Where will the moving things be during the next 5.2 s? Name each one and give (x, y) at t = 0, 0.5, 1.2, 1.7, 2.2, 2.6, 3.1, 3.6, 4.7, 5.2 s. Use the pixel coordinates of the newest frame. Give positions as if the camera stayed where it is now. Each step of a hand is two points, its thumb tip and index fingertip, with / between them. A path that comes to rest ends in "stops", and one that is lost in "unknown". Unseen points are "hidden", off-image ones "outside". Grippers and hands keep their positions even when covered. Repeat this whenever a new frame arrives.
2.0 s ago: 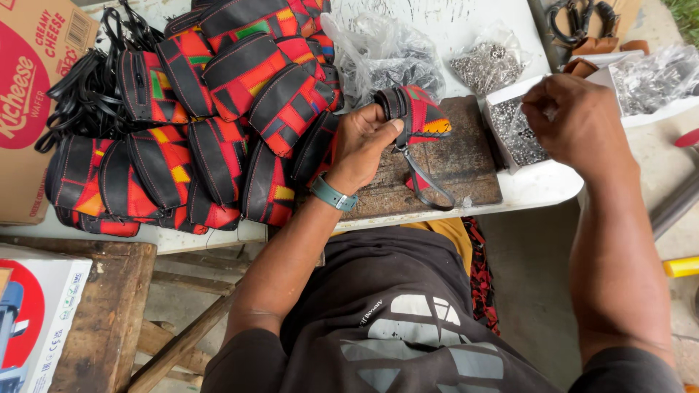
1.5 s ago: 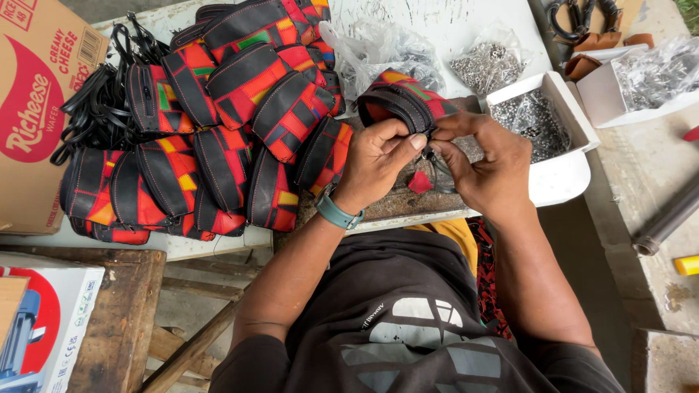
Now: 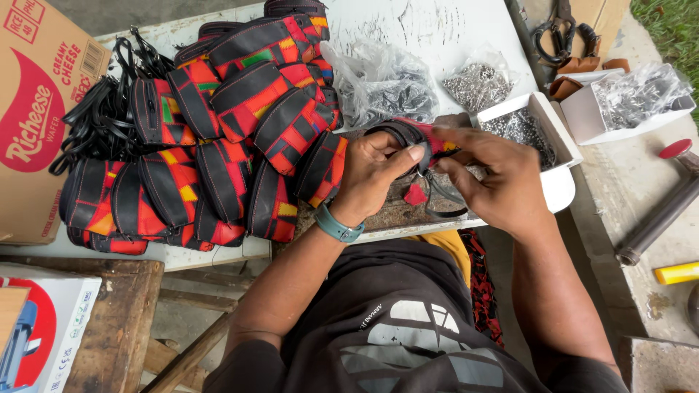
red and black patterned pouch with wrist strap: (413, 142) (411, 123) (399, 113) (405, 153) (394, 164) (393, 150) (394, 152) (408, 153) (402, 162) (420, 169)
left hand: (415, 151)/(418, 152) (398, 97)/(402, 98) (400, 117)/(402, 116) (405, 144)/(407, 135) (395, 146)/(396, 147) (377, 149)/(373, 152) (372, 166)/(368, 168) (389, 158)/(386, 156) (416, 189)/(415, 182) (402, 167)/(409, 163)
right hand: (446, 159)/(445, 128) (431, 56)/(438, 41) (410, 101)/(424, 91) (420, 130)/(424, 124) (420, 155)/(420, 146) (516, 145)/(517, 148) (512, 138)/(520, 147) (469, 160)/(475, 156) (425, 178)/(455, 128) (421, 190)/(438, 154)

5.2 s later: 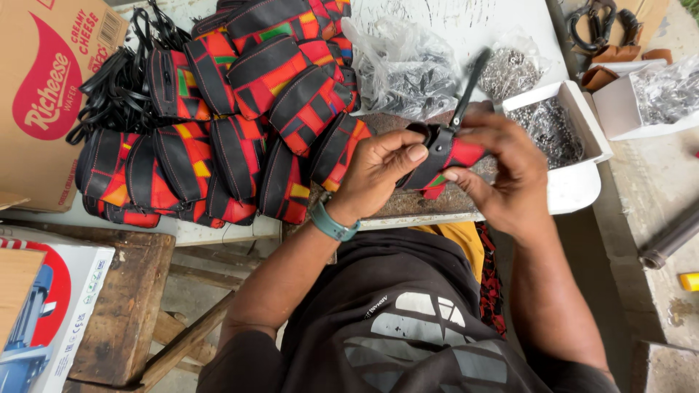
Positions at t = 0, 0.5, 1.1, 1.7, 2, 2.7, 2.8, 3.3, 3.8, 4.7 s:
red and black patterned pouch with wrist strap: (439, 156) (425, 164) (416, 151) (405, 156) (397, 142) (397, 142) (397, 142) (397, 142) (397, 142) (433, 55)
metal rivet punch: hidden hidden hidden (515, 153) (511, 155) (403, 104) (386, 97) (373, 104) (370, 97) (378, 43)
metal hammer with red face: (672, 234) (672, 234) (672, 234) (672, 234) (672, 234) (672, 234) (672, 234) (672, 234) (672, 234) (515, 96)
small open white box of rivets: (555, 129) (555, 129) (555, 129) (555, 129) (555, 129) (555, 129) (555, 129) (536, 131) (550, 94) (550, 94)
left hand: (422, 152)/(430, 148) (424, 156)/(421, 156) (422, 122)/(415, 129) (416, 105)/(399, 90) (481, 381)/(488, 375) (428, 117)/(426, 110) (404, 87)/(390, 90) (391, 100)/(372, 112) (387, 93)/(371, 102) (408, 32)/(413, 31)
right hand: (442, 176)/(464, 138) (428, 178)/(443, 144) (473, 169)/(487, 151) (525, 171)/(528, 158) (514, 168)/(525, 155) (645, 132)/(689, 119) (688, 158)/outside (534, 157)/(537, 151) (659, 159)/outside (532, 122)/(525, 83)

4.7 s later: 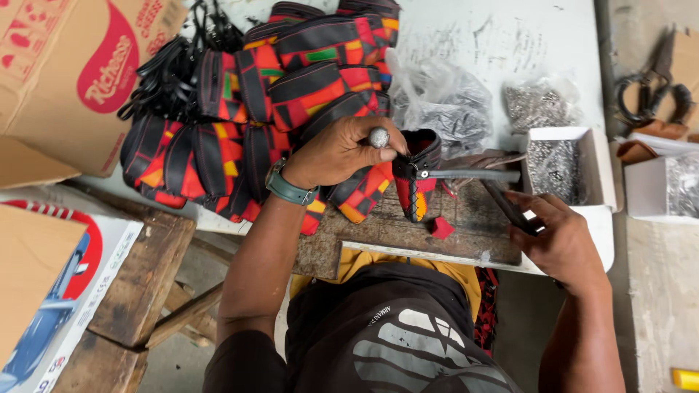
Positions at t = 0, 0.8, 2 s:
red and black patterned pouch with wrist strap: (416, 175) (279, 313) (244, 312)
metal rivet punch: (378, 139) (256, 281) (223, 261)
metal hammer with red face: (502, 199) (337, 372) (352, 275)
left hand: (396, 155)/(400, 153) (268, 290)/(269, 285) (229, 269)/(228, 273)
right hand: (510, 231)/(510, 195) (317, 328)/(320, 293) (245, 339)/(227, 324)

